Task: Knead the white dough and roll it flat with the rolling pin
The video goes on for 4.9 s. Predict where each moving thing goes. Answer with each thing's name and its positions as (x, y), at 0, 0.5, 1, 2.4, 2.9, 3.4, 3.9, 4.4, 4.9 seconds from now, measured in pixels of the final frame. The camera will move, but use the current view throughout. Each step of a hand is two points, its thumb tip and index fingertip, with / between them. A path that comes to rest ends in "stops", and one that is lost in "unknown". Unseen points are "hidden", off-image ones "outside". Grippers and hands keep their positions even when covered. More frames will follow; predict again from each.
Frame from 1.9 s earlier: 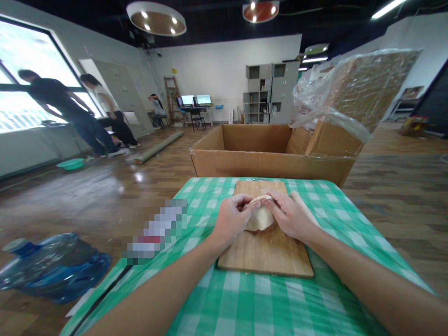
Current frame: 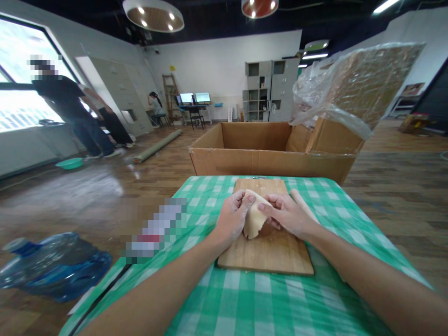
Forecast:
white dough: (254, 214) (255, 215) (255, 215) (259, 220) (255, 213) (260, 211) (256, 200) (253, 208) (258, 209)
left hand: (255, 195)/(256, 202) (260, 200)/(259, 201) (256, 196)/(257, 199) (256, 198)/(255, 207) (249, 193)/(253, 203) (259, 201)/(259, 204) (249, 191)/(250, 191) (258, 198)/(262, 196) (259, 199)/(262, 199)
right hand: (256, 206)/(264, 215) (257, 206)/(272, 216) (261, 196)/(271, 216) (259, 203)/(262, 213) (258, 204)/(256, 209) (257, 208)/(266, 212) (264, 195)/(263, 204) (266, 200)/(261, 198) (261, 200)/(263, 210)

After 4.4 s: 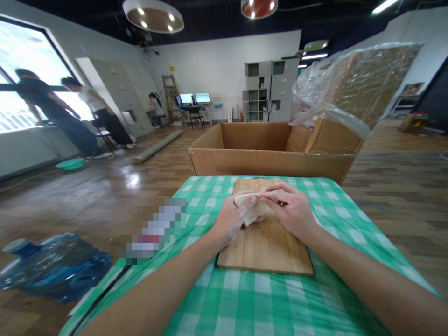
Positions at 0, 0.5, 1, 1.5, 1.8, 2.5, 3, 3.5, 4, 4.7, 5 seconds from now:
white dough: (252, 208) (257, 209) (255, 213) (256, 220) (260, 215) (257, 216) (255, 215) (263, 220) (265, 204) (265, 221) (262, 221)
left hand: (258, 198)/(261, 196) (258, 199)/(261, 199) (258, 199)/(257, 199) (255, 199)/(257, 207) (258, 200)/(261, 206) (252, 195)/(252, 208) (251, 194)/(252, 206) (259, 199)/(259, 214) (261, 198)/(263, 207) (258, 197)/(262, 213) (260, 200)/(263, 209)
right hand: (265, 200)/(260, 198) (261, 199)/(263, 209) (262, 200)/(265, 209) (258, 207)/(264, 218) (258, 207)/(267, 214) (262, 203)/(270, 216) (261, 201)/(266, 218) (254, 209)/(255, 214) (265, 191)/(262, 205) (263, 196)/(261, 214) (264, 194)/(264, 210)

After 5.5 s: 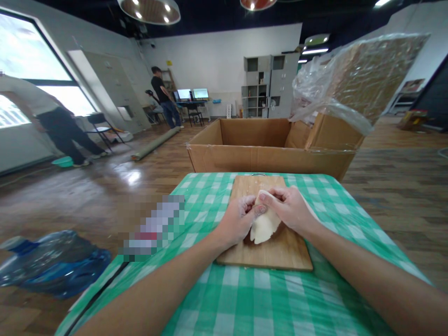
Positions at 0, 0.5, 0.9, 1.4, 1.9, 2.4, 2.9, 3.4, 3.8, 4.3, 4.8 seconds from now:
white dough: (265, 221) (265, 212) (264, 206) (261, 203) (260, 210) (261, 214) (265, 207) (258, 214) (260, 216) (258, 212) (255, 215)
left hand: (268, 208)/(265, 213) (269, 209)/(264, 212) (258, 196)/(257, 201) (260, 199)/(260, 198) (258, 200)/(255, 196) (258, 197)/(257, 198) (265, 206)/(260, 194) (259, 198)/(256, 201) (262, 203)/(260, 203) (260, 201)/(258, 203) (258, 197)/(263, 202)
right hand: (261, 195)/(264, 207) (264, 192)/(275, 206) (271, 188)/(272, 203) (263, 192)/(261, 195) (263, 198)/(254, 192) (263, 200)/(256, 201) (264, 195)/(260, 199) (258, 211)/(253, 199) (265, 203)/(259, 198) (265, 200)/(261, 200) (264, 201)/(260, 202)

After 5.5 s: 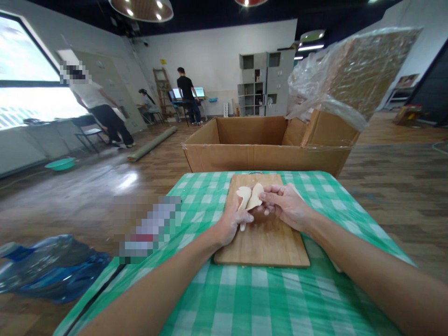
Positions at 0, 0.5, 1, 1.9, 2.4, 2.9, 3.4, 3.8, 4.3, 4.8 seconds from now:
white dough: (250, 198) (243, 196) (237, 191) (254, 203) (262, 212) (252, 207) (254, 211) (257, 209) (256, 210) (256, 206)
left hand: (256, 219)/(262, 197) (237, 202)/(243, 177) (230, 198)/(232, 175) (263, 217)/(252, 190) (263, 204)/(259, 204) (249, 193)/(248, 199) (250, 194)/(251, 197) (254, 196)/(253, 199) (248, 192)/(251, 194) (256, 200)/(252, 192)
right hand: (260, 196)/(258, 199) (264, 192)/(265, 190) (268, 189)/(268, 182) (250, 213)/(250, 203) (259, 192)/(258, 195) (252, 206)/(251, 209) (254, 198)/(252, 206) (256, 196)/(252, 195) (262, 200)/(251, 200) (254, 196)/(254, 203)

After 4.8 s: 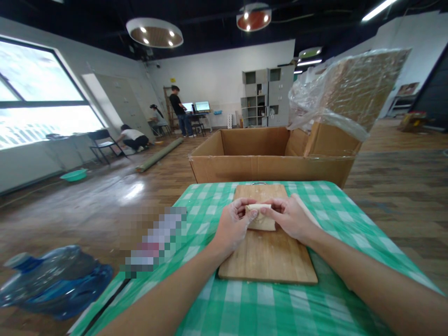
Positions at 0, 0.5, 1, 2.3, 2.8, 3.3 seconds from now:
white dough: (260, 217) (260, 220) (260, 220) (261, 218) (256, 224) (259, 230)
left hand: (261, 212)/(256, 203) (260, 210)/(261, 210) (260, 210)/(261, 209) (266, 216)/(264, 211) (256, 220)/(258, 215) (258, 222)/(256, 211)
right hand: (258, 208)/(258, 215) (258, 209)/(257, 214) (259, 210)/(261, 220) (262, 211)/(263, 215) (280, 194)/(291, 202) unknown

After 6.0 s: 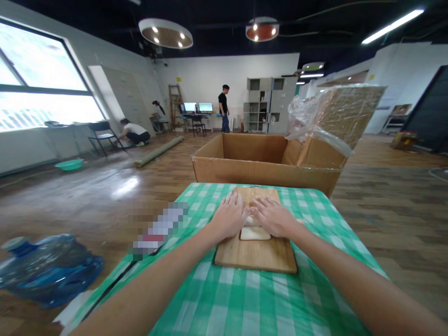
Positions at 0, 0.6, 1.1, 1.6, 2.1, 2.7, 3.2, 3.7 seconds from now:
wooden rolling pin: (253, 221) (256, 234) (254, 223) (254, 212) (254, 215) (256, 232) (257, 245) (258, 246)
left hand: (247, 212)/(246, 205) (248, 232)/(245, 215) (246, 212)/(249, 204) (247, 200)/(248, 194) (247, 203)/(247, 200) (251, 226)/(245, 211) (254, 264)/(249, 229) (254, 266)/(249, 230)
right hand: (255, 216)/(251, 209) (253, 240)/(256, 215) (258, 216)/(251, 208) (256, 201)/(251, 196) (257, 207)/(250, 200) (256, 226)/(261, 210) (259, 267)/(261, 228) (262, 270)/(260, 231)

